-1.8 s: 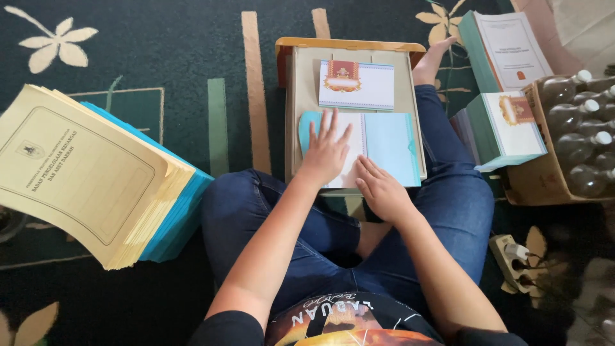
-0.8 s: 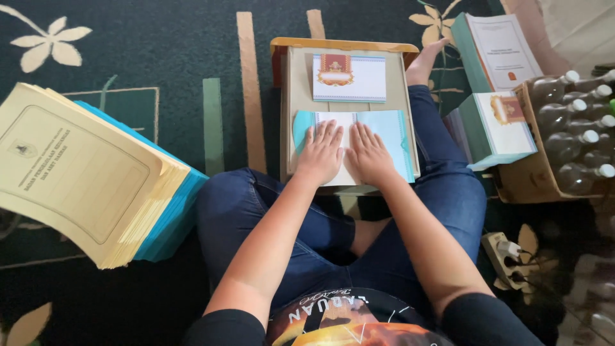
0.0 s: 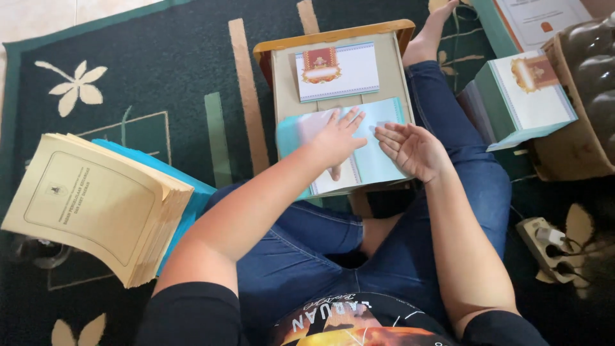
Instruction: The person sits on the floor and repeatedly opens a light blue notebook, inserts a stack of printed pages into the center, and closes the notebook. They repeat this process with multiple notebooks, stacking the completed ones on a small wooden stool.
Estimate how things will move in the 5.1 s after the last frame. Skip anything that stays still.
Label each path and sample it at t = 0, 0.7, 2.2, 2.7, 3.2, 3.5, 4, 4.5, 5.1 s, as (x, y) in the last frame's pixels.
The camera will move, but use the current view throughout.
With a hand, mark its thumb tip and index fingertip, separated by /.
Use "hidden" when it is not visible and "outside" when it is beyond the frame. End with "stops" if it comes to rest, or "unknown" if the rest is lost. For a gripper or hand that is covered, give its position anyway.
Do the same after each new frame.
light blue folding invitation card: (322, 152) (332, 142) (324, 147) (331, 144) (333, 144) (326, 145) (330, 148) (323, 152) (338, 89)
left hand: (333, 181)/(362, 142) (325, 140)/(304, 113) (328, 150)/(324, 121) (327, 147)/(322, 117) (321, 146)/(327, 141) (331, 146)/(332, 115) (333, 149)/(327, 127) (349, 194)/(345, 151) (296, 80)/(299, 73)
right hand: (411, 123)/(388, 123) (368, 155)/(369, 135) (335, 165)/(346, 114) (351, 155)/(358, 153) (378, 124)/(371, 123) (357, 138)/(357, 132) (330, 129)/(331, 106) (363, 143)/(357, 129) (367, 86)/(381, 60)

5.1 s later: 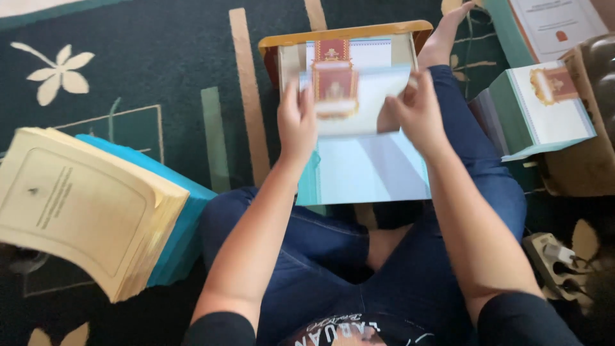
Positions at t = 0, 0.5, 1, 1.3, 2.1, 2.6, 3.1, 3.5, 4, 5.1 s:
light blue folding invitation card: (354, 100) (345, 68) (349, 65) stops
light blue folding invitation card: (361, 170) (361, 170) (365, 151) (361, 146) (347, 146) (346, 148) (343, 143) (334, 151) (327, 150) (327, 146)
left hand: (309, 91)/(311, 82) (324, 58)/(313, 34) (374, 209)/(379, 153) (378, 191)/(377, 157) (370, 157)/(371, 156) (369, 158)/(371, 157) (330, 159)/(323, 134) (345, 162)/(343, 139) (343, 155)/(349, 138) (311, 154)/(304, 124)
right hand: (385, 99)/(403, 71) (366, 66)/(368, 36) (420, 144)/(434, 131) (418, 163)/(433, 148) (377, 176)/(377, 174) (371, 178)/(379, 158) (397, 164)/(413, 135) (361, 166)/(357, 142) (369, 158)/(375, 128) (356, 165)/(357, 143)

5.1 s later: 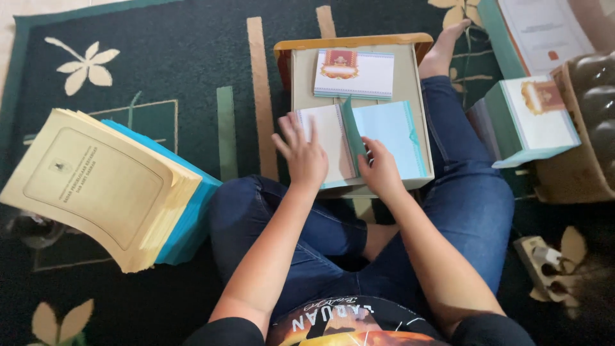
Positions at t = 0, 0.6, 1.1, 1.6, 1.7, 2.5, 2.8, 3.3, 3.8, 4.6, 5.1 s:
light blue folding invitation card: (332, 144) (325, 146) (326, 144) (333, 141) (332, 141) (334, 138) (324, 141) (327, 144) (325, 147) (357, 72) (345, 67)
left hand: (317, 147)/(313, 119) (324, 148)/(336, 131) (325, 147)/(327, 125) (318, 148)/(327, 117) (317, 148)/(327, 117) (328, 166)/(330, 136) (331, 147)/(326, 114) (336, 146)/(329, 125) (350, 191)/(345, 144) (327, 75)/(319, 63) (327, 71)/(314, 52)
right hand: (359, 159)/(360, 138) (335, 134)/(333, 109) (351, 160)/(359, 128) (347, 156)/(347, 153) (348, 157)/(354, 143) (365, 141)/(368, 130) (351, 144)/(346, 138) (335, 128)/(335, 105) (364, 158)/(360, 135) (389, 84)/(393, 72) (376, 74)/(393, 53)

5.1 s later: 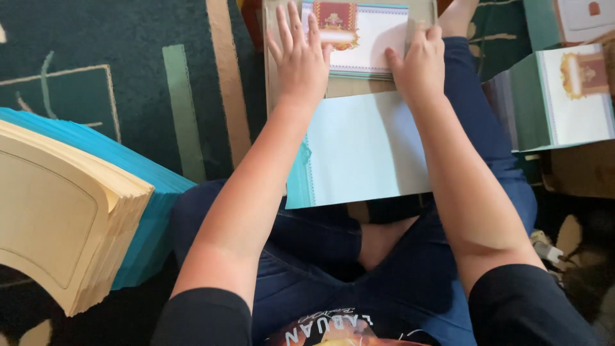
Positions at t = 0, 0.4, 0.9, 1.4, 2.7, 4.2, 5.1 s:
light blue folding invitation card: (354, 38) (369, 42) stops
light blue folding invitation card: (360, 149) (370, 141) (368, 139) (343, 147) (332, 147) (336, 136) (337, 132)
left hand: (329, 41)/(313, 13) (390, 193)/(385, 145) (380, 199)/(382, 166) (329, 151)/(335, 119) (353, 164)/(361, 147) (344, 140)/(353, 117) (339, 135)/(357, 104)
right hand: (393, 51)/(420, 23) (423, 158)/(448, 138) (428, 155)/(450, 144) (400, 178)/(371, 159) (443, 187)/(477, 163) (359, 147)/(360, 117) (366, 155)/(364, 133)

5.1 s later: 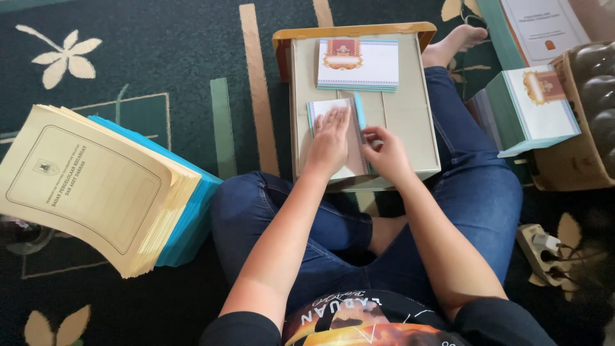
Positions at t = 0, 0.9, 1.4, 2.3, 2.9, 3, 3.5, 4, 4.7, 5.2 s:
light blue folding invitation card: (338, 137) (334, 137) (343, 138) (344, 136) (336, 138) (336, 138) (333, 140) (348, 157) (372, 87) (351, 57)
left hand: (340, 135)/(353, 108) (341, 136)/(351, 125) (342, 134)/(350, 132) (344, 133)/(352, 133) (349, 136)/(353, 117) (347, 135)/(351, 115) (344, 139)/(349, 117) (343, 143)/(340, 112) (343, 101)/(333, 81) (328, 60)/(308, 43)
right hand: (364, 149)/(361, 131) (352, 164)/(355, 137) (372, 163)/(388, 126) (386, 141)/(378, 130) (355, 135)/(354, 114) (353, 132)/(354, 108) (352, 155)/(362, 148) (370, 154)/(370, 143) (410, 84)/(432, 66) (374, 60)/(397, 49)

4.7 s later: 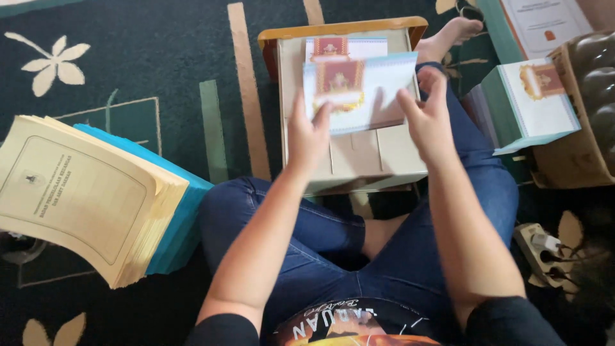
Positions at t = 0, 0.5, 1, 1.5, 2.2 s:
light blue folding invitation card: (359, 93) (342, 59) (361, 114) (359, 133) (354, 138)
stack of folded invitation cards: (347, 55) (342, 64) (361, 115) (359, 136) (354, 141)
left hand: (329, 108)/(320, 88) (319, 63)/(298, 45) (330, 121)/(321, 112) (345, 136)/(340, 112) (340, 143)/(327, 114)
right hand: (398, 90)/(420, 71) (366, 62)/(390, 50) (384, 122)/(386, 122) (382, 142)/(401, 116) (361, 139)/(389, 111)

